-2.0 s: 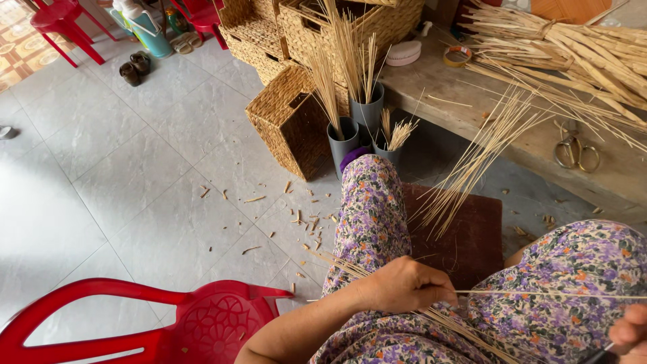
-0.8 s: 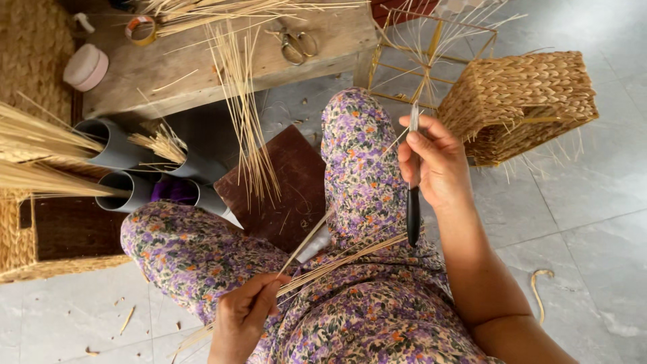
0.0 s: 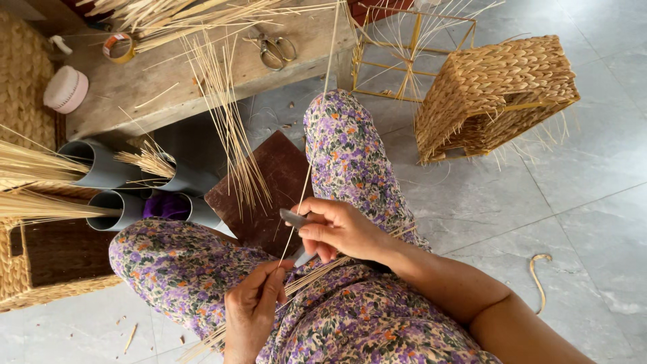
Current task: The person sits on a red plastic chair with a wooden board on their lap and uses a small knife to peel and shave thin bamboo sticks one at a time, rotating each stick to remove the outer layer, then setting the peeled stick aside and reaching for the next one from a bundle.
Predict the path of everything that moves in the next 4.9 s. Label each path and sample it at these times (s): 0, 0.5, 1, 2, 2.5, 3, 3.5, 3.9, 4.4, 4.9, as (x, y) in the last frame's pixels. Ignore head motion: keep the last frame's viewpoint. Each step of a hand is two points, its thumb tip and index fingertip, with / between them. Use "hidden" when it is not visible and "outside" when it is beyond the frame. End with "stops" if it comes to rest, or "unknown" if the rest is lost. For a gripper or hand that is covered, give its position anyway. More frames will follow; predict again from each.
small black-handled knife: (329, 238) (354, 225) (321, 248) (330, 242) (343, 229) (341, 223) (339, 229) (324, 247) (327, 246) (347, 221)
thin bamboo stick: (315, 142) (321, 137) (312, 136) (314, 163) (323, 162) (321, 167) (318, 168) (314, 171) (316, 171) (327, 169)
left hand: (279, 273)/(287, 263) (272, 272)/(279, 263) (281, 266)/(287, 255) (290, 255)/(289, 247) (288, 252)/(287, 250) (290, 255)/(290, 252) (292, 259)/(294, 256) (288, 258)/(294, 259) (289, 260)/(297, 266) (286, 268)/(296, 276)
right hand: (305, 228)/(293, 219) (324, 206)/(308, 183) (301, 239)/(289, 232) (308, 241)/(293, 231) (319, 217)/(305, 204) (317, 210)/(307, 206) (316, 218)/(305, 215) (305, 240)/(293, 235) (308, 240)/(295, 231) (323, 204)/(312, 198)

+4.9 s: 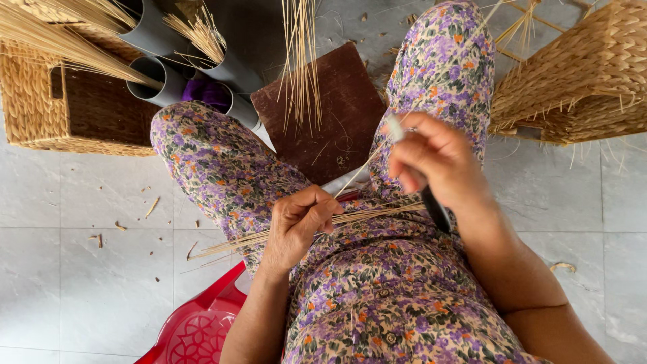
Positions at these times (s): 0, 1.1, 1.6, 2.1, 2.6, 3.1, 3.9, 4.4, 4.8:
small black-handled knife: (418, 174) (430, 160) (436, 154) (428, 161) (415, 165) (464, 142) (394, 193) (384, 191) (381, 185)
thin bamboo stick: (417, 106) (422, 105) (427, 104) (414, 110) (408, 110) (422, 111) (359, 92) (367, 92) (378, 94)
left hand: (331, 201)/(338, 213) (324, 204)/(329, 217) (326, 204)/(329, 219) (315, 209)/(319, 222) (307, 207)/(311, 221) (262, 222)/(269, 234) (308, 178)/(318, 192) (325, 170)/(327, 177) (332, 174)/(328, 176)
right hand: (396, 146)/(385, 135) (417, 124)/(405, 113) (429, 116)/(417, 104) (416, 126)/(404, 115) (397, 135)/(385, 126) (467, 96)/(458, 82) (371, 178)/(355, 141) (361, 184)/(355, 134) (358, 180)/(344, 147)

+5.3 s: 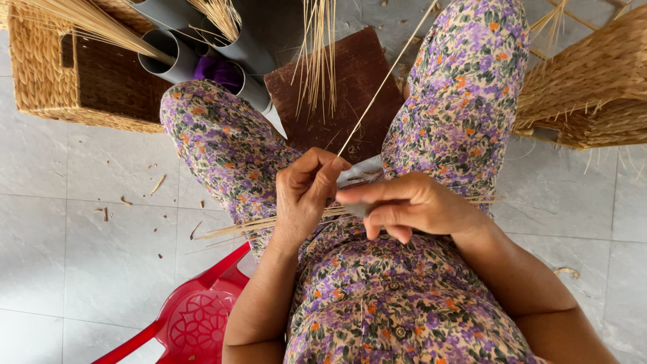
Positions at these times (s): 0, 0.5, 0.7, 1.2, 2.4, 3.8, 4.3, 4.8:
small black-handled knife: (389, 215) (404, 188) (405, 187) (399, 190) (415, 173) (430, 154) (422, 155) (524, 175)
thin bamboo stick: (387, 78) (405, 86) (400, 81) (400, 80) (426, 100) (292, 51) (301, 18) hidden
left hand: (337, 160)/(344, 169) (348, 166)/(355, 175) (347, 166)/(355, 174) (346, 170)/(355, 181) (319, 191)/(324, 205) (295, 134)/(307, 137) (306, 52)/(306, 56) (350, 208)/(351, 203)
right hand: (372, 213)/(345, 189) (381, 166)/(373, 131) (383, 165)/(374, 135) (381, 178)/(366, 153) (395, 145)/(387, 126) (421, 120)/(409, 110) (414, 115)/(399, 104) (581, 122)/(571, 130)

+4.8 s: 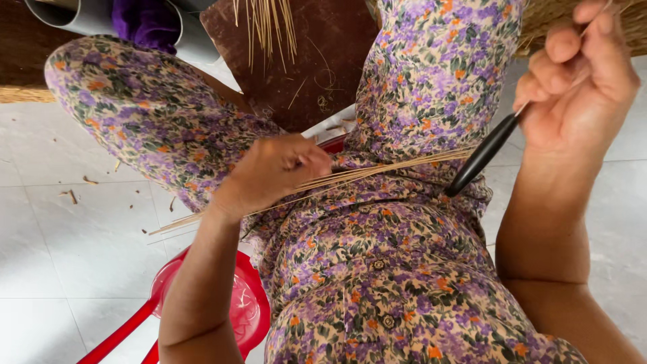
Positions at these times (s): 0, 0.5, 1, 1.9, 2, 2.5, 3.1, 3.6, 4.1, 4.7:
small black-handled knife: (524, 109) (446, 120) (428, 126) (470, 57) (537, 21) (378, 120) (527, 26) (405, 88) (525, 17) (435, 67)
thin bamboo stick: hidden (408, 117) (378, 22) (420, 59) (434, 56) (471, 0) outside outside (464, 8) outside
left hand: (325, 171)/(327, 164) (317, 154)/(319, 146) (287, 124)/(285, 123) (285, 166)/(286, 167) (279, 168)/(277, 171) (324, 136)/(321, 131) (275, 143)/(275, 144) (305, 138)/(303, 133) (291, 147)/(290, 147) (304, 138)/(307, 136)
right hand: (601, 34)/(587, 46) (450, 141)/(428, 134) (428, 140)/(409, 90) (470, 65)/(455, 27) (536, 18)/outside (379, 126)/(358, 75) (514, 31)/outside (398, 90)/(375, 51) outside (427, 64)/(404, 23)

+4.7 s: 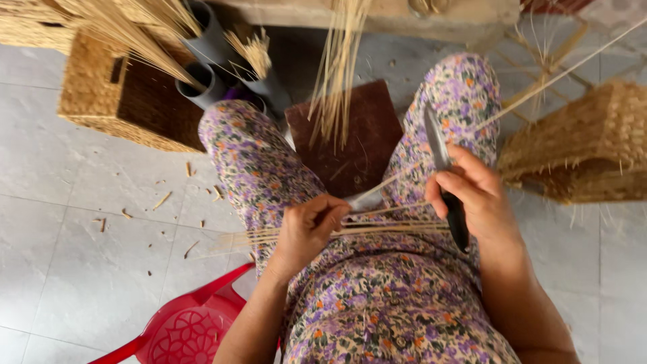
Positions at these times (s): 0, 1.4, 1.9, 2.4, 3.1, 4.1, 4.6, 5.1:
small black-handled knife: (446, 177) (486, 160) (401, 198) (450, 165) (441, 163) (469, 162) (399, 189) (453, 173)
thin bamboo stick: (485, 123) (473, 121) (482, 95) (467, 124) (461, 122) (473, 129) (445, 119) (439, 118)
left hand: (346, 206)/(348, 206) (334, 214)/(339, 216) (359, 206)/(359, 201) (342, 210)/(345, 206) (325, 217)/(333, 219) (324, 220)/(332, 224) (332, 212)/(339, 219) (330, 218)/(336, 222)
right hand: (441, 173)/(427, 147) (485, 150)/(477, 120) (397, 200)/(385, 171) (445, 161)/(438, 129) (438, 160)/(428, 135) (465, 154)/(460, 123) (394, 188)/(380, 170) (446, 166)/(440, 131)

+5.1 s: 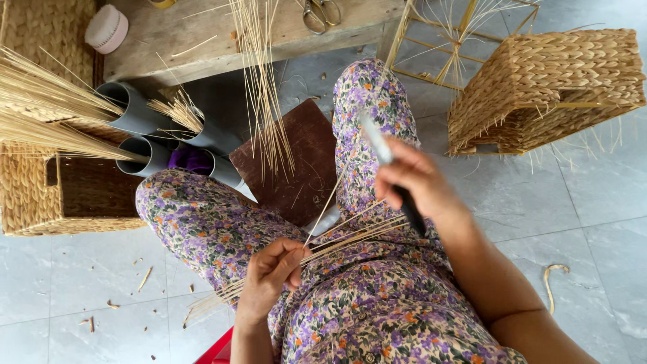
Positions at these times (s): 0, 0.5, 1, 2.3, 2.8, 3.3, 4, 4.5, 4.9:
small black-handled knife: (393, 174) (365, 192) (412, 155) (401, 158) (420, 175) (418, 157) (334, 156) (350, 127) (359, 117)
thin bamboo stick: (364, 126) (382, 128) (373, 138) (246, 117) hidden hidden hidden hidden hidden
thin bamboo stick: hidden hidden hidden hidden (356, 241) (358, 214) (293, 107) (316, 121) (284, 93)
left hand: (297, 252)/(306, 253) (294, 253)/(302, 256) (288, 259)/(296, 262) (255, 134)/(258, 139) (333, 243)/(332, 241) (319, 242)/(321, 241) (278, 175)/(284, 173) (273, 187)/(278, 186) (270, 159)/(271, 155)
right hand: (384, 169)/(368, 139) (360, 191)/(341, 177) (405, 150)/(389, 121) (397, 152)/(387, 136) (418, 158)/(409, 150) (416, 145)/(406, 138) (331, 156)/(314, 130) (342, 119)/(329, 109) (348, 111)/(332, 92)

